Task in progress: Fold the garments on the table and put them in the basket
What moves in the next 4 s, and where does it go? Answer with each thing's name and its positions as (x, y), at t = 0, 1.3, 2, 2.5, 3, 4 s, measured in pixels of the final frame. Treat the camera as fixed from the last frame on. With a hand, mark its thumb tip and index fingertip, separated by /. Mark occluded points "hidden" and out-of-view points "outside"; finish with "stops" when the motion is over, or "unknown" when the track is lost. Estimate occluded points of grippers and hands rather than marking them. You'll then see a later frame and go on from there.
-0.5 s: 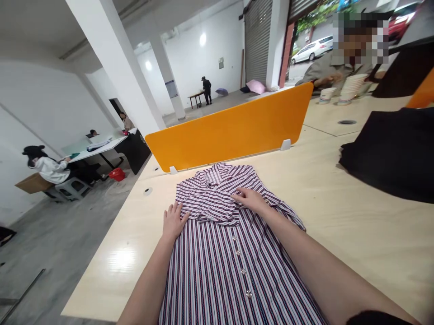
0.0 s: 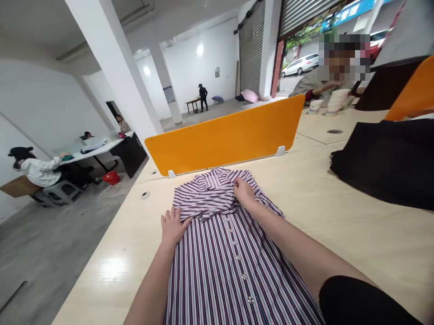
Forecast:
striped button-up shirt: (225, 242) (225, 241) (227, 238) (229, 238) (229, 237) (232, 249)
left hand: (190, 218)/(179, 208) (184, 198)/(189, 196) (177, 192)/(179, 193) (194, 208)/(190, 196) (197, 210)/(190, 197) (195, 209)/(189, 200)
right hand: (236, 185)/(232, 183) (239, 191)/(233, 188) (251, 180)/(248, 183) (234, 195)/(235, 196) (235, 194)/(234, 197) (250, 223)/(244, 210)

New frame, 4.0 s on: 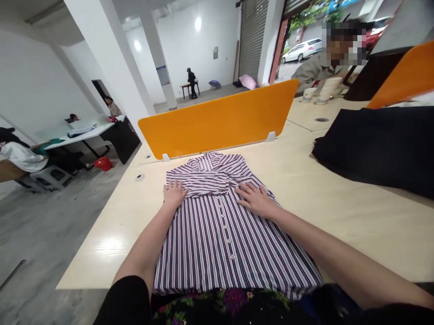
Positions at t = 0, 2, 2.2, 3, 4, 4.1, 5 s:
striped button-up shirt: (220, 221) (226, 265) (220, 236) (215, 192) (218, 233) (217, 233) (211, 228)
left hand: (188, 189)/(182, 181) outside/(119, 297) (133, 287)/(133, 261) (169, 202)/(165, 207) (163, 205)/(160, 204) (163, 201)/(159, 201) (147, 198)/(144, 199)

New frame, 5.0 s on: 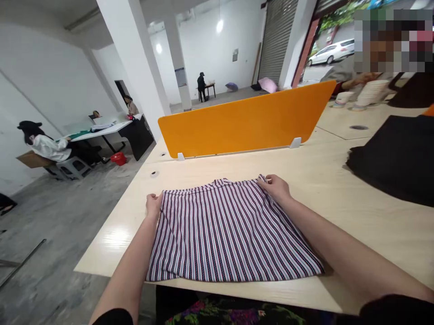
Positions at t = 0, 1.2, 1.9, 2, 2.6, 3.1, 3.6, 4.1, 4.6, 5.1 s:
striped button-up shirt: (224, 231) (226, 231) (222, 233) (219, 233) (207, 231) (183, 237) (184, 244) stops
left hand: (161, 193)/(158, 194) (159, 246)/(158, 251) (184, 260)/(183, 241) (192, 258)/(190, 238) (224, 246)/(218, 224) (198, 281)/(194, 255) (167, 269)/(167, 276) (154, 278)/(149, 268) (152, 280)/(152, 293) (148, 278)/(142, 285)
right hand: (259, 181)/(262, 180) (289, 232)/(290, 231) (292, 233)/(295, 226) (281, 231)/(285, 224) (244, 208)/(241, 203) (160, 256)/(158, 250) (176, 221)/(169, 222) (163, 204)/(157, 201) (165, 207)/(164, 208) (161, 202)/(160, 197)

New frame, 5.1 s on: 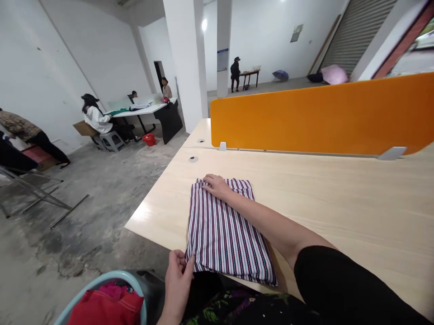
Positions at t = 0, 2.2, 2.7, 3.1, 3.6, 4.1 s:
striped button-up shirt: (227, 232) outside hidden hidden hidden hidden
left hand: (193, 256)/(185, 259) outside unknown
right hand: (204, 187)/(201, 181) outside (306, 258)/(293, 249) outside outside (312, 260)/(294, 235)

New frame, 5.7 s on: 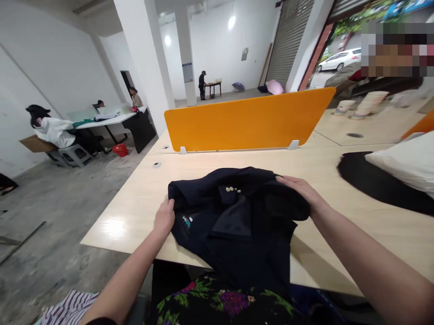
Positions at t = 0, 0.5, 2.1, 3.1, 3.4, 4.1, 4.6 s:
navy blazer: (236, 224) (251, 203) (226, 232) (226, 205) (234, 215) (235, 215) (231, 216)
left hand: (169, 209)/(174, 201) (179, 194)/(170, 196) (123, 259)/(120, 263) (165, 160)/(164, 159) (184, 184)/(180, 177) (170, 150)/(175, 147) (172, 180)/(169, 180)

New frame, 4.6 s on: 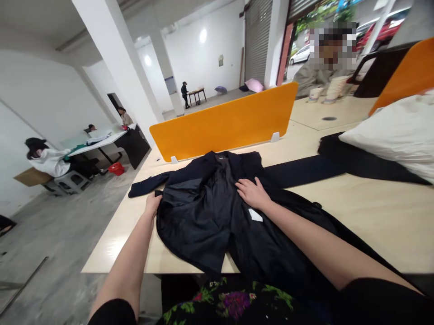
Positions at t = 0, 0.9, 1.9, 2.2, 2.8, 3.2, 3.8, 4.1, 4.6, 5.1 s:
navy blazer: (227, 217) (236, 228) (220, 212) (219, 214) (227, 209) (226, 214) (224, 210) stops
left hand: (164, 192)/(163, 192) (199, 262)/(195, 265) (177, 177)/(171, 176) (180, 212)/(173, 210) (171, 240)/(166, 223) unknown
right hand: (238, 190)/(233, 186) (238, 189)/(234, 185) (197, 191)/(195, 184) (201, 191)/(198, 184) (259, 249)/(241, 230) (262, 258)/(245, 253) (229, 247)/(230, 255) (230, 255)/(229, 260) (228, 259)/(226, 261) (232, 252)/(227, 254)

